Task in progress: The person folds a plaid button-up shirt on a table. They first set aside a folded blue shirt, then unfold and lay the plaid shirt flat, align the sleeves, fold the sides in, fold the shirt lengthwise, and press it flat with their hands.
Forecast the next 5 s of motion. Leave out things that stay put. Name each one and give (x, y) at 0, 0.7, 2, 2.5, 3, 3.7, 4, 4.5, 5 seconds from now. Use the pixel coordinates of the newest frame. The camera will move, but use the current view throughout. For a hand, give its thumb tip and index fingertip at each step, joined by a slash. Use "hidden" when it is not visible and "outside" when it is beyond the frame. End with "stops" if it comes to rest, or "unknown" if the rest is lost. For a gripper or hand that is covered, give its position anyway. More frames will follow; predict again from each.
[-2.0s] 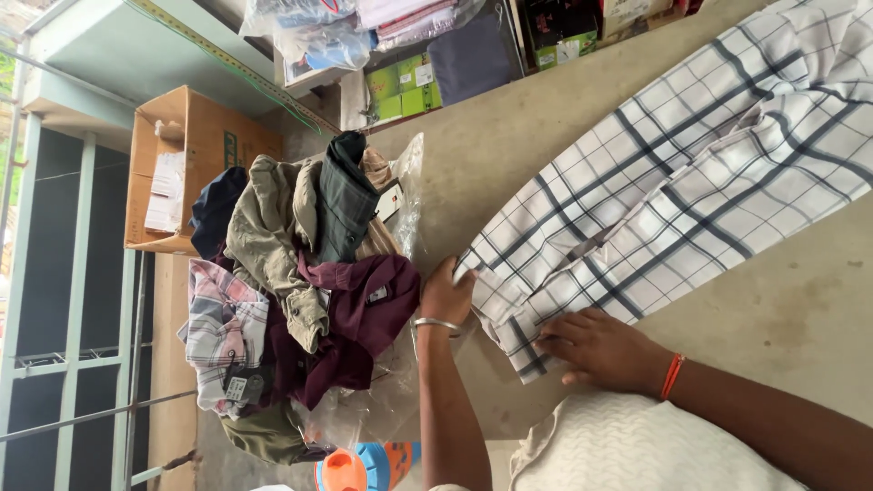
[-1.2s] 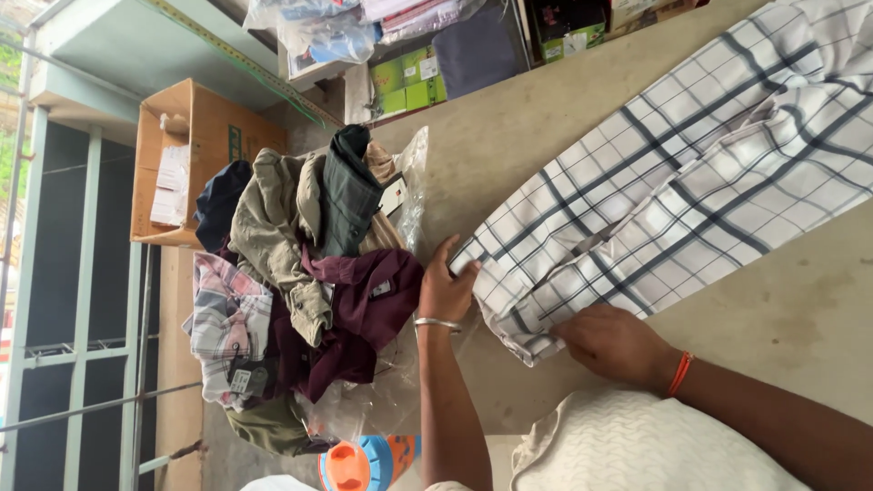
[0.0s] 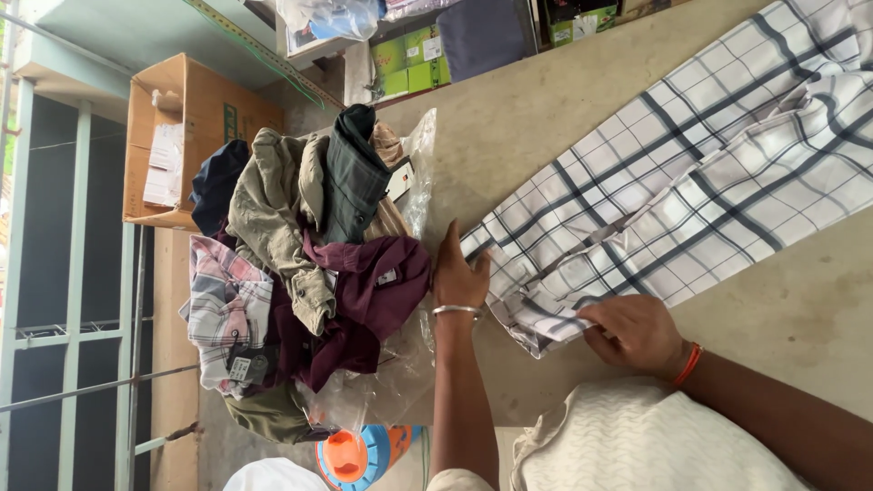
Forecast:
white and navy plaid shirt: (693, 172) (693, 172) (697, 164) (713, 150) (716, 156) (709, 159) (714, 155) (715, 158) (700, 239)
left hand: (488, 252)/(454, 220) (530, 316)/(515, 297) (510, 273)/(500, 253) (494, 242)/(476, 212) (489, 257)/(484, 217) (488, 306)/(510, 253) (487, 293)/(513, 258) (499, 290)/(513, 273) (460, 402)/(477, 383)
right hand: (587, 325)/(581, 312) (600, 318)/(590, 301) (591, 258)/(596, 210) (566, 352)/(545, 313) (577, 344)/(554, 325) (603, 318)/(588, 305) (618, 301)/(603, 291) (666, 296)/(654, 283) (662, 400)/(644, 394)

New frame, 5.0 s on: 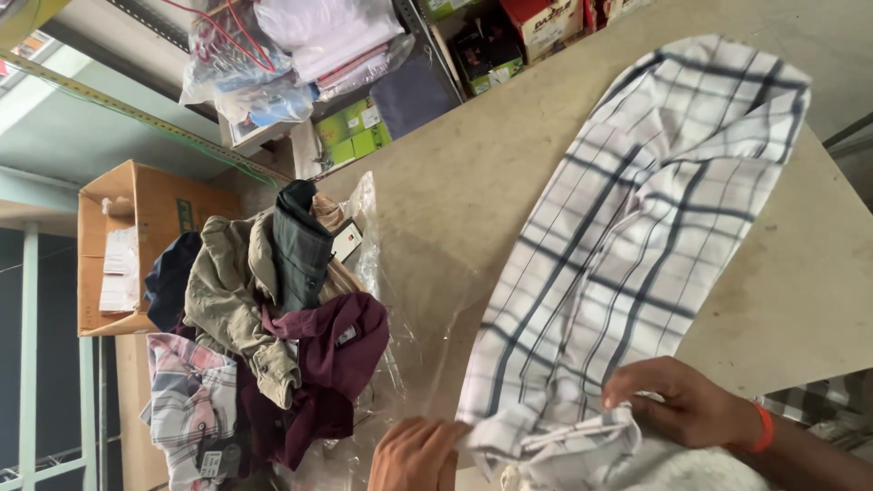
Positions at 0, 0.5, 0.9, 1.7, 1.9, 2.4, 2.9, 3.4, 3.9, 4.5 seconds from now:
white and navy plaid shirt: (628, 245) (641, 210) (640, 195) (621, 202) (585, 226) (571, 237) stops
left hand: (446, 442)/(458, 419) (526, 210)/(534, 202) (586, 160)/(595, 144) (544, 242)/(525, 226) (530, 279)/(507, 263) (548, 301)/(497, 271) (536, 290)/(508, 267) (530, 271)/(522, 266) (538, 265)/(526, 253) (535, 275)/(516, 255)
right hand: (635, 401)/(615, 398) (711, 286)/(706, 276) (707, 236)/(704, 234) (667, 225)/(681, 216) (637, 220)/(640, 196) (634, 252)/(657, 193) (638, 259)/(661, 202) (638, 258)/(667, 203) (641, 252)/(660, 200) (646, 239)/(669, 192)

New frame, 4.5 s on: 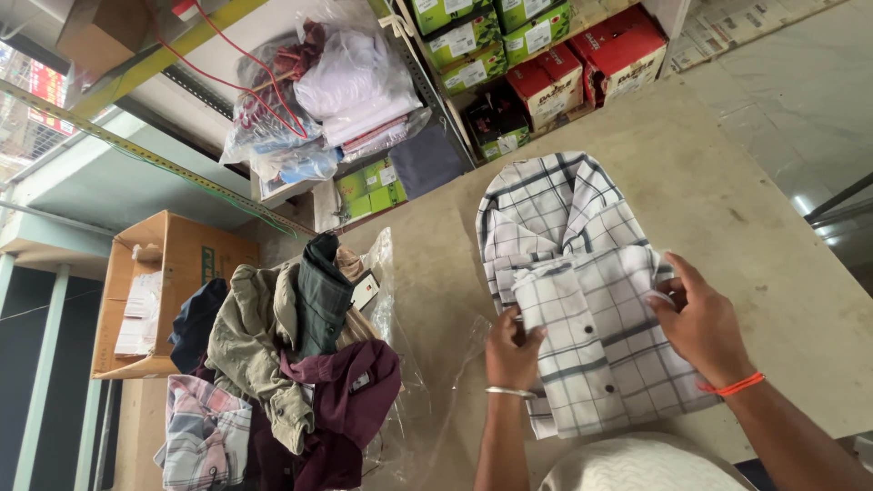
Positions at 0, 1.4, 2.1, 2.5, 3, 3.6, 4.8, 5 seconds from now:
white and navy plaid shirt: (584, 293) (575, 293) (577, 290) (569, 284) (575, 275) (575, 279) (580, 275) (583, 278)
left hand: (545, 329)/(527, 309) (507, 312)/(491, 298) (513, 296)/(495, 274) (541, 278)/(514, 245) (570, 252)/(556, 222) (567, 252)/(550, 222) (537, 355)/(524, 350) (556, 371)/(541, 382)
right hand: (650, 299)/(669, 257) (634, 285)/(649, 275) (646, 289)/(658, 264) (611, 283)/(623, 240) (580, 255)/(578, 230) (577, 258)/(575, 233) (659, 327)/(681, 282) (679, 335)/(717, 284)

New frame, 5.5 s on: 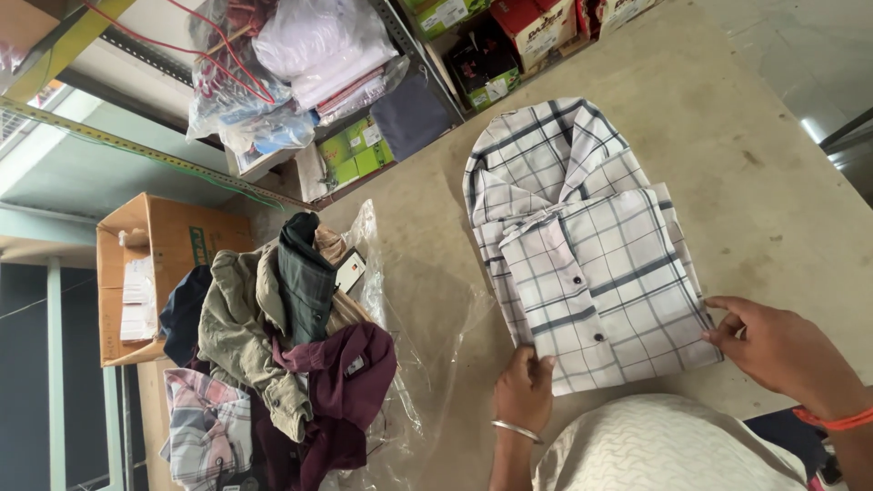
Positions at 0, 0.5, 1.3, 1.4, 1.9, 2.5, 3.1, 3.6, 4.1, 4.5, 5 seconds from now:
white and navy plaid shirt: (584, 250) (578, 248) (578, 254) (578, 250) (581, 244) (577, 249) (576, 250) (577, 244) (574, 241) (577, 244) (592, 275)
left hand: (551, 358)/(539, 362) (536, 357)/(523, 354) (530, 342)/(511, 332) (528, 329)/(507, 315) (534, 285)/(511, 274) (526, 283)/(511, 274) (506, 276)/(491, 266) (578, 228)/(557, 195) (577, 301)/(562, 261) (560, 390)/(552, 357) (542, 405)/(549, 393)
right hand: (708, 337)/(710, 305) (683, 343)/(694, 306) (656, 265)/(671, 239) (654, 255)/(671, 229) (644, 240)/(659, 234) (634, 239)/(655, 208) (627, 235)/(642, 227) (587, 238)/(583, 202) (614, 318)/(603, 273) (683, 372)/(653, 346) (704, 402)/(693, 384)

